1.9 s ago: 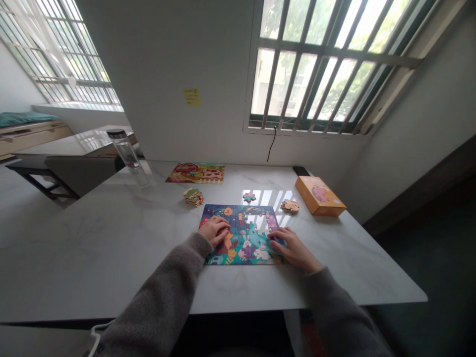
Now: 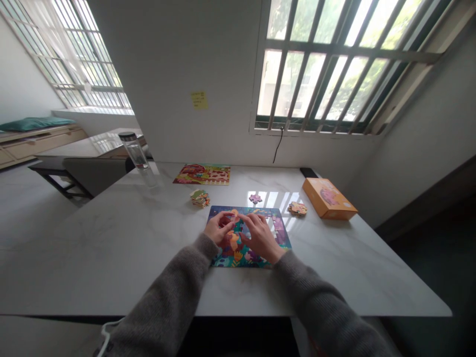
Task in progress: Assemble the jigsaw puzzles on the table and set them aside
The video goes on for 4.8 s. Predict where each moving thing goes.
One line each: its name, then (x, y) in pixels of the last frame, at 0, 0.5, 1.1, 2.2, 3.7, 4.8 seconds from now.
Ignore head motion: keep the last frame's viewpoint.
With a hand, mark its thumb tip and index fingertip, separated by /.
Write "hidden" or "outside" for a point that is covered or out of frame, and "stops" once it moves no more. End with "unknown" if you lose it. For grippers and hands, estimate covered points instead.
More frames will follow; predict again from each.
teal puzzle piece: (238, 224) (239, 227) (244, 226) (269, 233) (269, 233) hidden
left hand: (236, 222)/(235, 215) (238, 223)/(234, 222) (239, 232)/(240, 217) (238, 237)/(241, 229) (266, 247)/(273, 239) (232, 232)/(235, 231)
right hand: (241, 232)/(235, 216) (244, 227)/(241, 221) (248, 223)/(246, 220) (277, 235)/(271, 227) (277, 232)/(270, 232) (255, 203)/(256, 200)

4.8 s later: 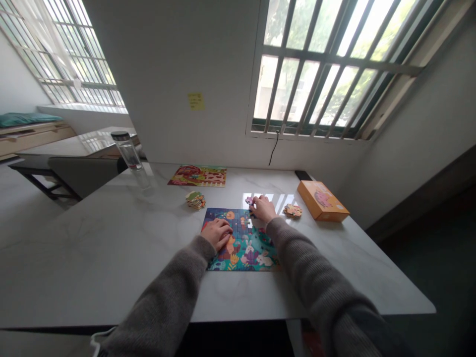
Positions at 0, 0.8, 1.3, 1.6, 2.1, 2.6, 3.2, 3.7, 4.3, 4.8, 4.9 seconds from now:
purple-pink puzzle piece: (251, 200) (232, 220) (237, 226) (237, 226) (236, 231) (239, 232) (243, 229) (265, 225) stops
left hand: (229, 235)/(232, 234) (232, 220)/(228, 219) (239, 235)/(238, 217) (234, 231)/(238, 216) (233, 238)/(238, 228) (234, 239)/(238, 228) (239, 239)/(243, 221) (237, 244)/(239, 230) (264, 238)/(266, 226) stops
right hand: (251, 206)/(253, 203) (238, 227)/(236, 217) (241, 226)/(245, 232) (248, 223)/(246, 226) (269, 223)/(265, 216) (268, 221)/(263, 215) (249, 236)/(243, 228) (270, 225)/(265, 221) (269, 225)/(263, 221) (273, 225)/(264, 222) (273, 225)/(264, 222)

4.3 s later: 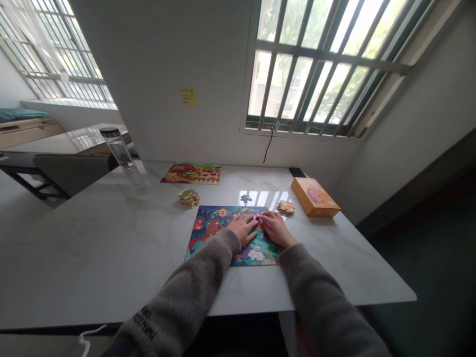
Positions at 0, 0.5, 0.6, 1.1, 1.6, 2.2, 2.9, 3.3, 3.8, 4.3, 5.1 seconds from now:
dark blue puzzle piece: (245, 198) (245, 198) (245, 198) (245, 198) (245, 198) (245, 198) (245, 198) (245, 198) (245, 198) (246, 200) (235, 217)
left hand: (257, 234)/(259, 222) (259, 235)/(261, 223) (259, 236)/(260, 224) (260, 236)/(261, 223) (255, 232)/(258, 222) (255, 233)/(257, 221) (250, 232)/(253, 225) (217, 224)/(219, 219) (218, 223)/(219, 218) (219, 223)/(221, 218) (234, 226)/(234, 209)
right hand: (262, 222)/(256, 218) (266, 221)/(257, 219) (266, 221)/(257, 219) (265, 221)/(257, 218) (264, 220)/(258, 216) (259, 224)/(257, 215) (263, 221)/(259, 218) (265, 221)/(260, 219) (246, 200)/(249, 193) (247, 204)/(250, 198) (238, 214)/(244, 221)

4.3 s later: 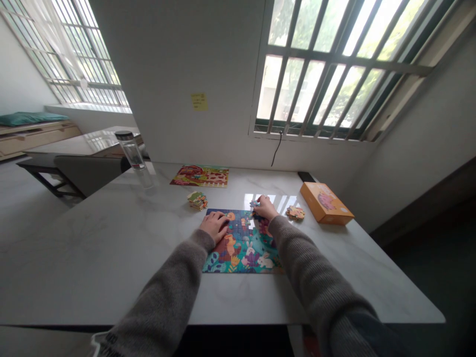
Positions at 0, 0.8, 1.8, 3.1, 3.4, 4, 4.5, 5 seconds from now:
dark blue puzzle piece: (254, 204) (244, 222) (243, 222) (253, 225) (254, 225) (253, 224) hidden hidden
left hand: (227, 227)/(229, 222) (243, 231)/(243, 213) (241, 230)/(244, 218) (237, 235)/(240, 227) (237, 235)/(239, 227) (252, 244)/(254, 226) (238, 250)/(239, 233) (216, 270)/(221, 249)
right hand: (256, 208)/(258, 202) (248, 219)/(253, 226) (261, 217)/(257, 214) (260, 227)/(255, 225) (260, 227)/(253, 226) (260, 228)/(252, 226) (258, 243)/(254, 231) (266, 271)/(256, 255)

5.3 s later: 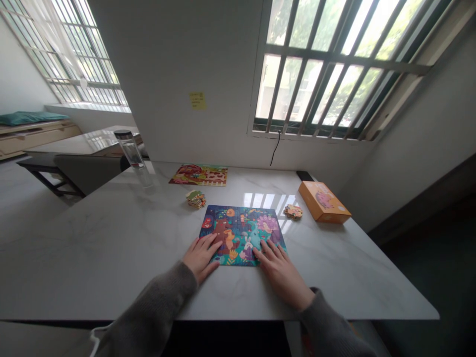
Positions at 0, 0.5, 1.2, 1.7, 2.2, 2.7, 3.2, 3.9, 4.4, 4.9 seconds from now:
blue forest animal jigsaw puzzle: (242, 233) (250, 216) (254, 205) (254, 203) (254, 204) (254, 195) (253, 184) (250, 175) stops
left hand: (215, 261)/(221, 243) (228, 237)/(233, 222) (236, 222)/(239, 210) (237, 234)/(239, 222) (239, 230)/(237, 223) (239, 218)/(239, 213) (240, 206)/(239, 200) (237, 197)/(234, 191) (237, 199)/(233, 191) (238, 219)/(233, 206)
right hand: (265, 263)/(253, 249) (268, 241)/(257, 231) (270, 227)/(260, 219) (271, 233)/(266, 225) (266, 236)/(267, 225) (265, 221)/(267, 213) (261, 207)/(264, 201) (258, 196)/(261, 189) (258, 197)/(261, 190) (252, 216)/(255, 205)

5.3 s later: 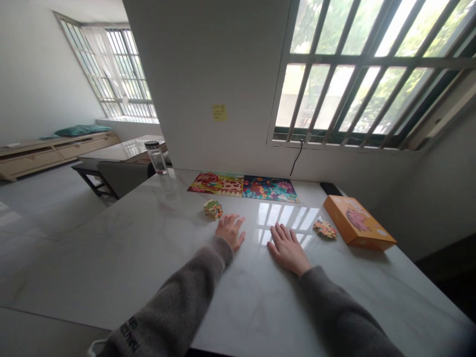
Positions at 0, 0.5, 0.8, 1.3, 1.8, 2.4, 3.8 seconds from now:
green-topped stack of puzzle pieces: (213, 209) (217, 211) (238, 224) (251, 235) (249, 232) (251, 234) (258, 234)
left hand: (243, 234)/(244, 219) (219, 218)/(216, 203) (237, 233)/(239, 216) (254, 248)/(251, 224) (250, 239)/(244, 216) (249, 245)/(253, 220) (257, 242)/(256, 231)

